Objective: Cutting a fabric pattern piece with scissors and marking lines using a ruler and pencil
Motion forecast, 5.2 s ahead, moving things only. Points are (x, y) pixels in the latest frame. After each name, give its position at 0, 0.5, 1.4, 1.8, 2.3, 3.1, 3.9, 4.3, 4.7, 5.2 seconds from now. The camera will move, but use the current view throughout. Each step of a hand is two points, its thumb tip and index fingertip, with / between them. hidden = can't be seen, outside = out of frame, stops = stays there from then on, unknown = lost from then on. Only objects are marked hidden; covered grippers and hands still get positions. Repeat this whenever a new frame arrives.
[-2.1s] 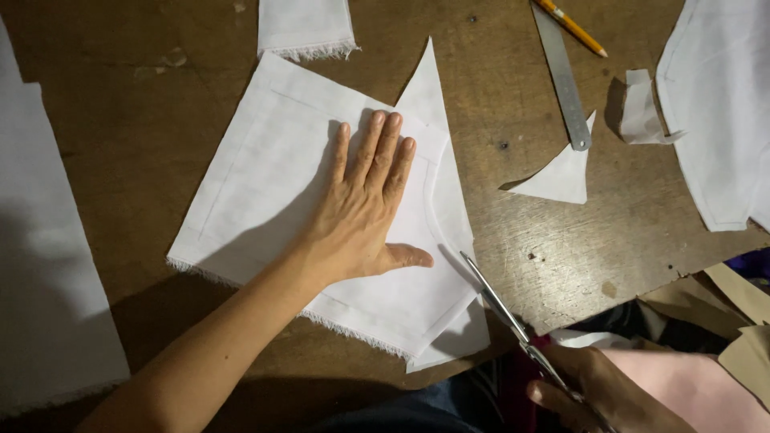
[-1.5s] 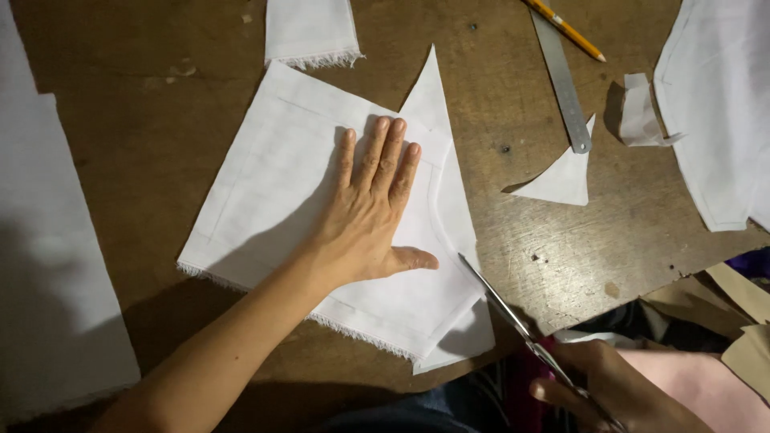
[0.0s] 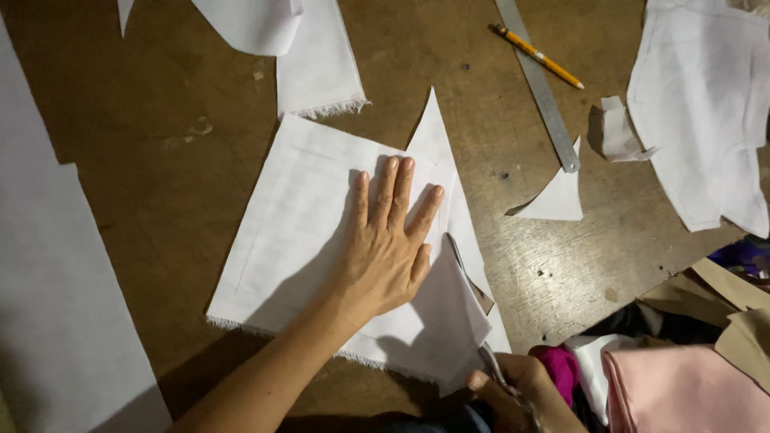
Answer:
metal scissors: (484, 343) (465, 362) (429, 285) (431, 273) (431, 275) (445, 275) (525, 214) (525, 213) (529, 213) (507, 200)
white fabric pattern piece: (346, 253) (341, 255) (330, 260) (333, 257) (332, 257) (332, 255) (345, 260) (345, 262) stops
left hand: (434, 246)/(441, 185) (432, 246)/(439, 185) (419, 221)/(423, 198) (415, 204)/(424, 195) (421, 213)/(423, 191) (430, 244)/(432, 187) (429, 261)/(433, 211) stops
right hand: (466, 376)/(486, 402) (444, 357)/(453, 369) (419, 324)/(397, 353) (426, 291)/(404, 335) (424, 298)/(418, 342) (439, 295)/(437, 338) (542, 247)/(558, 243) (543, 249)/(562, 244) (540, 251)/(562, 240) (517, 234)/(547, 228)

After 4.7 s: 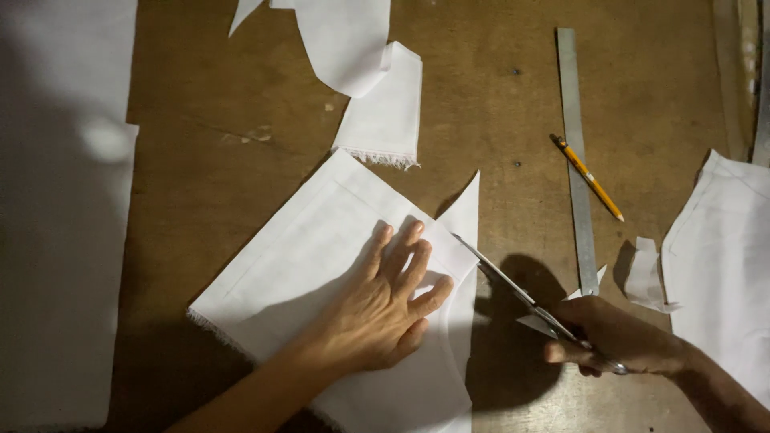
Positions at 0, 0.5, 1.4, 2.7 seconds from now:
metal scissors: (538, 310) (521, 291) (571, 359) (618, 383)
right hand: (537, 353)/(561, 349) (520, 327)/(551, 333) (558, 411)/outside (510, 369)/(504, 351)

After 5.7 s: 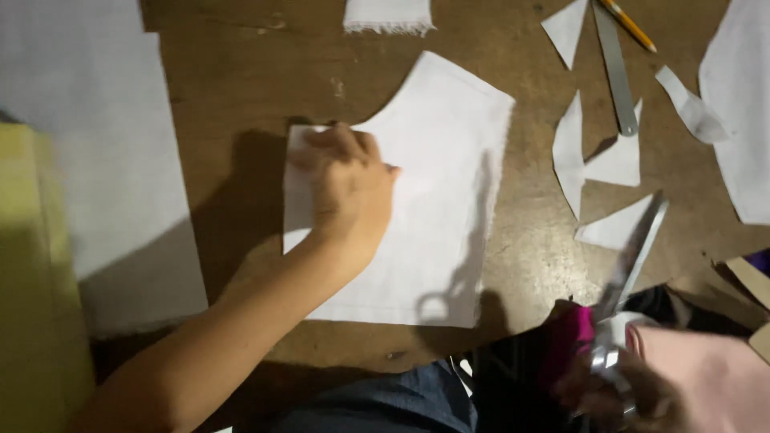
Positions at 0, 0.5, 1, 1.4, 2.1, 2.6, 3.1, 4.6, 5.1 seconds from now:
metal scissors: (609, 327) (535, 361) (457, 396) (459, 383) (472, 345) (476, 324) (478, 314) (482, 257) (485, 243)
left hand: (397, 171)/(342, 133) (470, 204)/(467, 128) (459, 213)/(468, 144) stops

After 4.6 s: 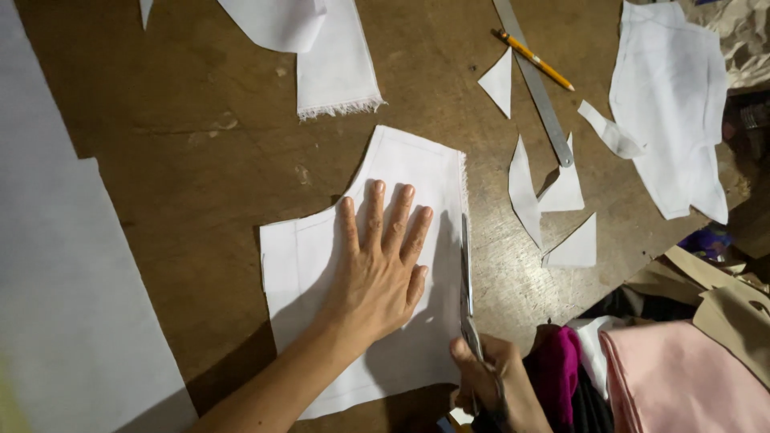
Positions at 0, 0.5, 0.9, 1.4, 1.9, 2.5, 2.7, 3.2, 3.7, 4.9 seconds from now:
metal scissors: (468, 319) (467, 304) (467, 295) (465, 274) (464, 269) (464, 260) (463, 254) (463, 244) (463, 244) (462, 223)
left hand: (429, 269)/(430, 206) (431, 265)/(432, 204) (431, 207)/(435, 148) stops
right hand: (449, 340)/(466, 375) (443, 332)/(467, 363) (447, 322)/(459, 352) (447, 292)/(458, 327) (450, 290)/(458, 325) (443, 288)/(467, 329) (448, 279)/(458, 320) (445, 265)/(463, 302) (440, 268)/(462, 305) (444, 243)/(463, 285)

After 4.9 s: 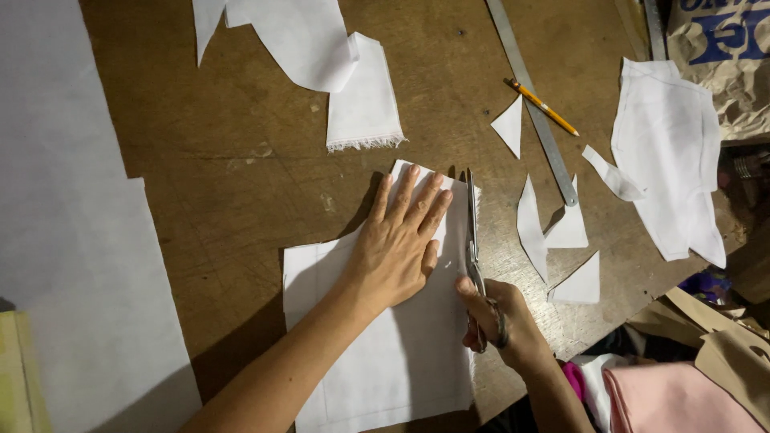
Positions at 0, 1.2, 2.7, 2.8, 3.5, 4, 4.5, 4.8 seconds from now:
metal scissors: (474, 262) (479, 262) (486, 269) (481, 265) (547, 240) (612, 246) (617, 260) hidden
white fabric pattern piece: (385, 307) (387, 308) (386, 310) (387, 308) (385, 312) (366, 316) (384, 338) (371, 349)
yellow pencil: (544, 107) (544, 107) (544, 107) (544, 107) (544, 107) (544, 107) (544, 107) (521, 109)
long frayed fabric strip: hidden hidden (485, 238) (485, 238) (510, 289) (526, 342) stops
left hand: (441, 243)/(451, 189) (439, 245)/(452, 196) (436, 242)/(457, 184) (439, 243)/(459, 183) (450, 242)/(461, 189) (467, 339)/(516, 325) (486, 400)/(523, 380) (434, 346)/(444, 320)
right hand: (457, 282)/(473, 324) (458, 279)/(474, 317) (464, 285)/(489, 335) (461, 283)/(488, 318) (513, 271)/(546, 289) (593, 272)/(616, 280) (623, 230)/(623, 238) (524, 123)/(527, 109)

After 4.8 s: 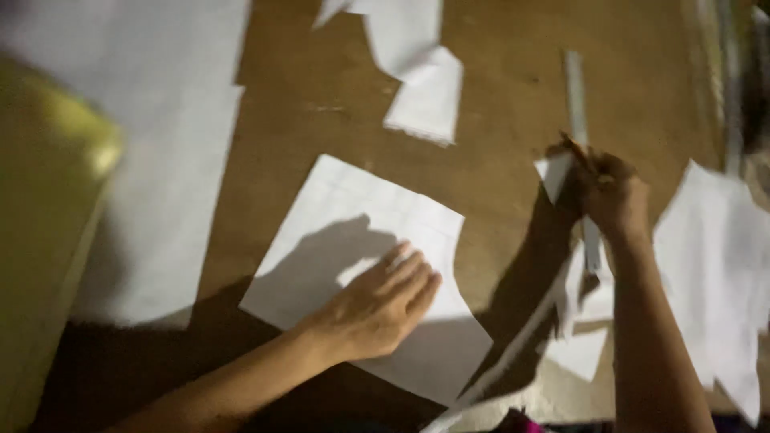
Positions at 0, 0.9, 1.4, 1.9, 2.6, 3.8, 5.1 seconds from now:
steel ruler: (581, 156) (477, 161) (395, 226) (398, 228) (400, 221) stops
yellow pencil: (580, 156) (533, 183) (513, 178) (479, 148) (459, 152) (478, 164) (414, 136)
left hand: (422, 300)/(440, 278) (417, 291)/(395, 242) (425, 293)/(403, 255) (429, 286)/(427, 231) (425, 279)/(430, 235) (424, 276)/(428, 230) (426, 272)/(413, 214)
right hand: (579, 169)/(586, 159) (548, 215)/(525, 198) (502, 200)/(489, 204) (454, 156)/(457, 161) (429, 179)/(435, 194) (453, 200)/(461, 210) (398, 176)/(406, 175)

